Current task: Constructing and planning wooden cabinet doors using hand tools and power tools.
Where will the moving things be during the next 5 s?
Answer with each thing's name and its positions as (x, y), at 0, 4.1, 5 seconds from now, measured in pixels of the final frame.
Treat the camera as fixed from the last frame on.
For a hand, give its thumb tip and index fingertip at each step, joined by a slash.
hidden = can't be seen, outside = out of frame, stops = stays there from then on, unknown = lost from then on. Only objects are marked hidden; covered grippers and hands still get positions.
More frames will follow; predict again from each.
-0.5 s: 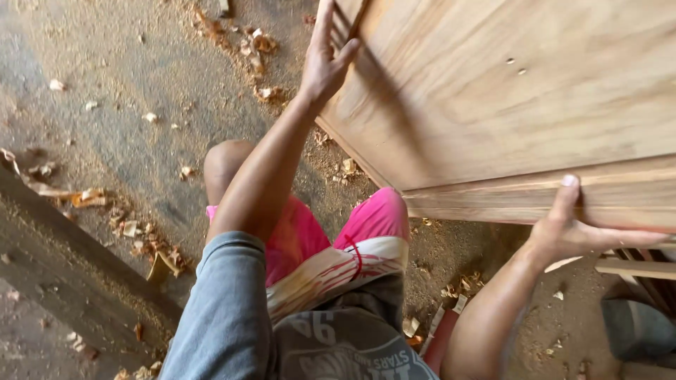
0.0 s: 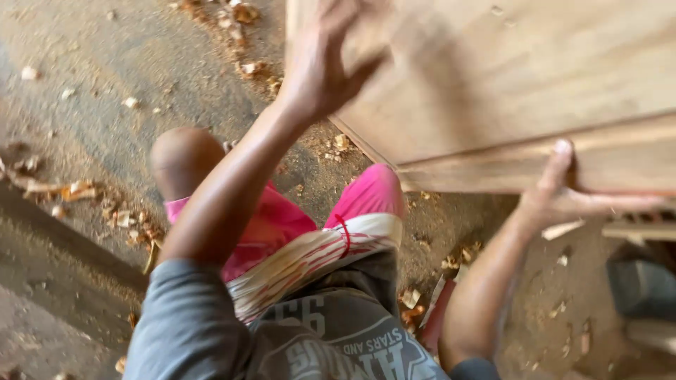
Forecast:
wooden cabinet door panel: (306, 42) outside hidden
left hand: (376, 67)/(366, 21) outside unknown

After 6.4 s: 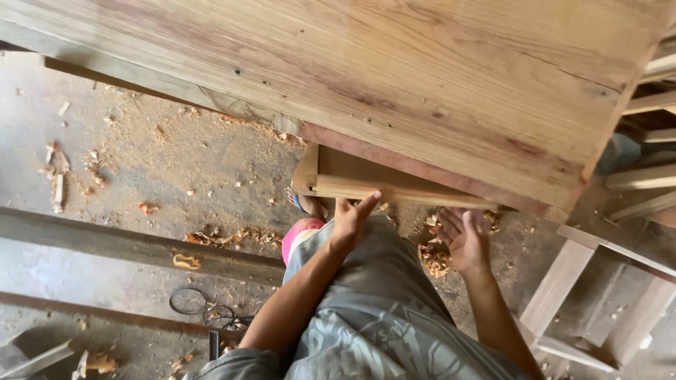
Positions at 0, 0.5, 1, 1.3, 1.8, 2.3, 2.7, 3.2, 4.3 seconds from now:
wooden cabinet door panel: (386, 184) (379, 187) (373, 192) (381, 189) (393, 191) (385, 204) (382, 216) (376, 219) (372, 205)
left hand: (376, 192)/(366, 179) (376, 196)/(374, 189) (375, 201)/(376, 201) (362, 186)/(368, 189) (353, 172)/(358, 177) (343, 200)/(348, 201) (340, 218)/(344, 215) (332, 222)/(338, 223) (355, 220)/(360, 219)
right hand: (465, 211)/(454, 207) (471, 203)/(458, 201) (464, 197)/(454, 188) (465, 196)/(457, 185) (454, 203)/(451, 197) (452, 227)/(439, 222) (443, 247)/(435, 240) (437, 246)/(427, 240) (453, 247)/(435, 240)

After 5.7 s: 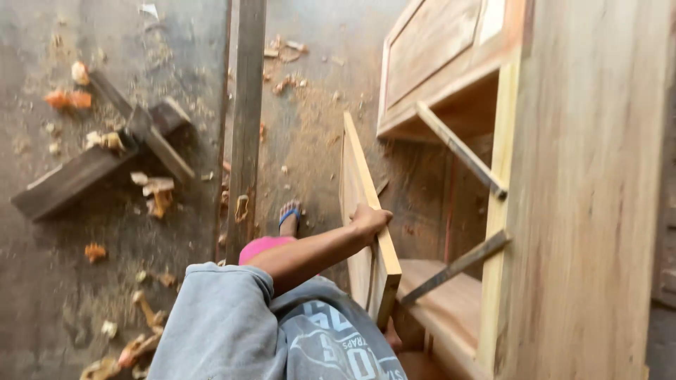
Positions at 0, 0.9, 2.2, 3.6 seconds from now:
wooden cabinet door panel: (365, 222) outside (223, 290) (222, 301)
left hand: (389, 214)/(375, 214) (342, 66)/(319, 21) (211, 336)/(207, 330) (196, 354)/(204, 354)
right hand: outside/(333, 364) outside (220, 240)/(216, 236) (224, 213)/(212, 213)

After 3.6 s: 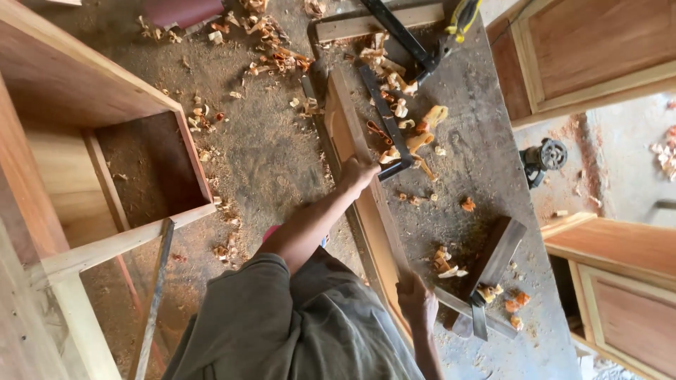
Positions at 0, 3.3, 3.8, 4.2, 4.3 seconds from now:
wooden cabinet door panel: (372, 211) hidden hidden (368, 175) (368, 175)
left hand: (378, 168)/(371, 167) outside outside outside outside

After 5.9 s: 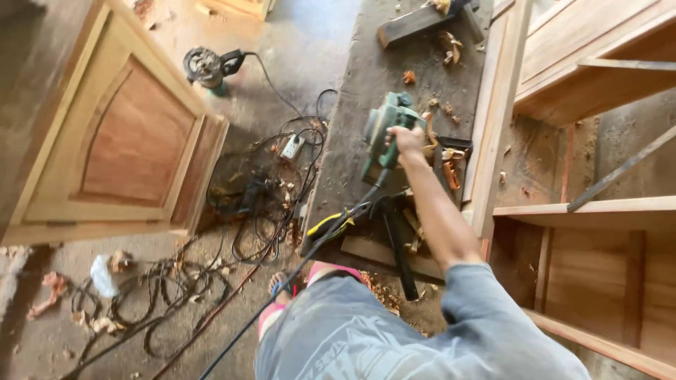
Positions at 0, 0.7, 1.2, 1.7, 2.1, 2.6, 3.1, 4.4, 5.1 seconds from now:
black power cord of the planer: hidden (287, 266) (274, 326) (264, 335) (258, 357) outside (297, 348) (303, 352) (274, 282)
right hand: (391, 127)/(397, 126) (258, 253)/(256, 232) outside (262, 341)/(261, 349) outside outside outside outside (341, 295)/(351, 272)

